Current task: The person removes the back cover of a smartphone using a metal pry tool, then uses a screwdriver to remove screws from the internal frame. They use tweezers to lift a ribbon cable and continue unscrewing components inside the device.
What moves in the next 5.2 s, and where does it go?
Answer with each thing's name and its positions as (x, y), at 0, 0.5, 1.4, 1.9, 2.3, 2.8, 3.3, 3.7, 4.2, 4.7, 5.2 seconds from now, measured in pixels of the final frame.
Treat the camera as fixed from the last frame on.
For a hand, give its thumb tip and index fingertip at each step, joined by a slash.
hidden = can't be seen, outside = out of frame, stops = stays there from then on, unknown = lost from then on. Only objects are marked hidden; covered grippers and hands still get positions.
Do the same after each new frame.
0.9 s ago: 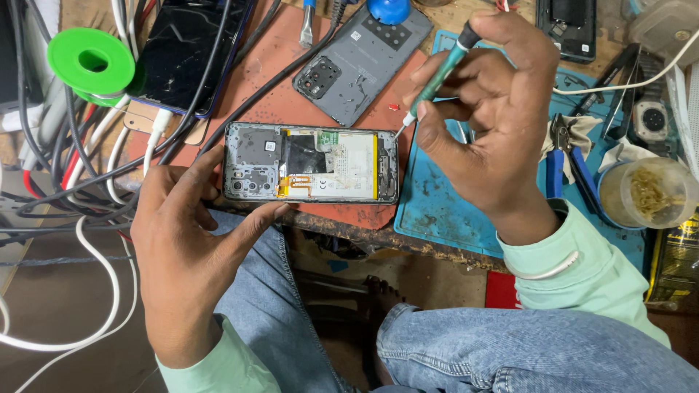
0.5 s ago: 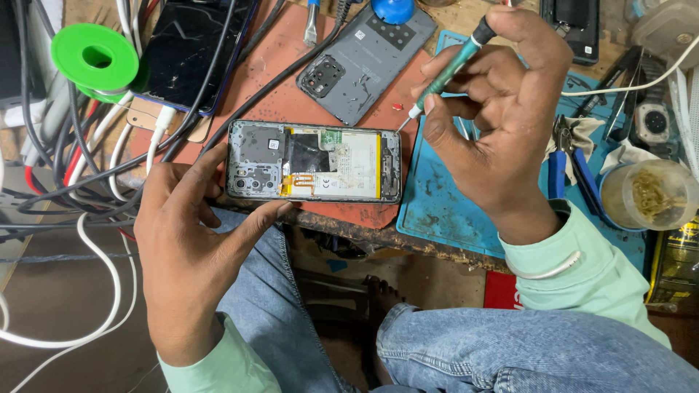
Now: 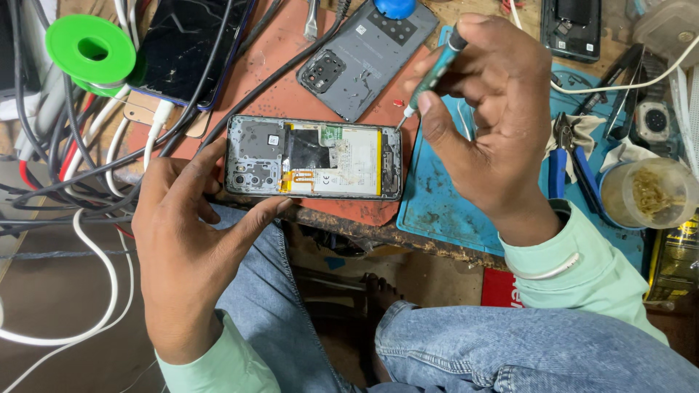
green precision screwdriver: (434, 74) (436, 73) (439, 64) (448, 105) (443, 106) (454, 99) (413, 132) (417, 125) (462, 87) (451, 58) (443, 67)
right hand: (415, 103)/(472, 42) (410, 107)/(472, 44) (429, 95)/(500, 14) (408, 128)/(446, 24) (402, 129)/(430, 27) (410, 113)/(446, 26) (406, 147)/(383, 52) (403, 136)/(399, 57) (442, 95)/(449, 56) (440, 84)/(510, 8) (434, 89)/(491, 33)

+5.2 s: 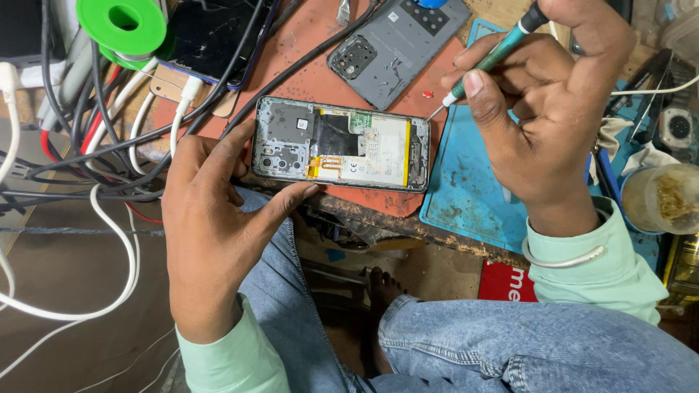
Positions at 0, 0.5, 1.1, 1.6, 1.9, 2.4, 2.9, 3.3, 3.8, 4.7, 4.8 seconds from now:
green precision screwdriver: (490, 60) (489, 62) (472, 65) (473, 66) (477, 59) (503, 32) (462, 14) (465, 14) (471, 15) (492, 112) (490, 114)
right hand: (476, 83)/(549, 27) (474, 84)/(547, 28) (451, 95)/(526, 19) (451, 94)/(527, 19) (459, 100)/(537, 22) (479, 65)/(556, 3) (464, 38)/outside (475, 43)/outside (482, 44)/outside (469, 140)/(555, 71) (465, 144)/(545, 78)

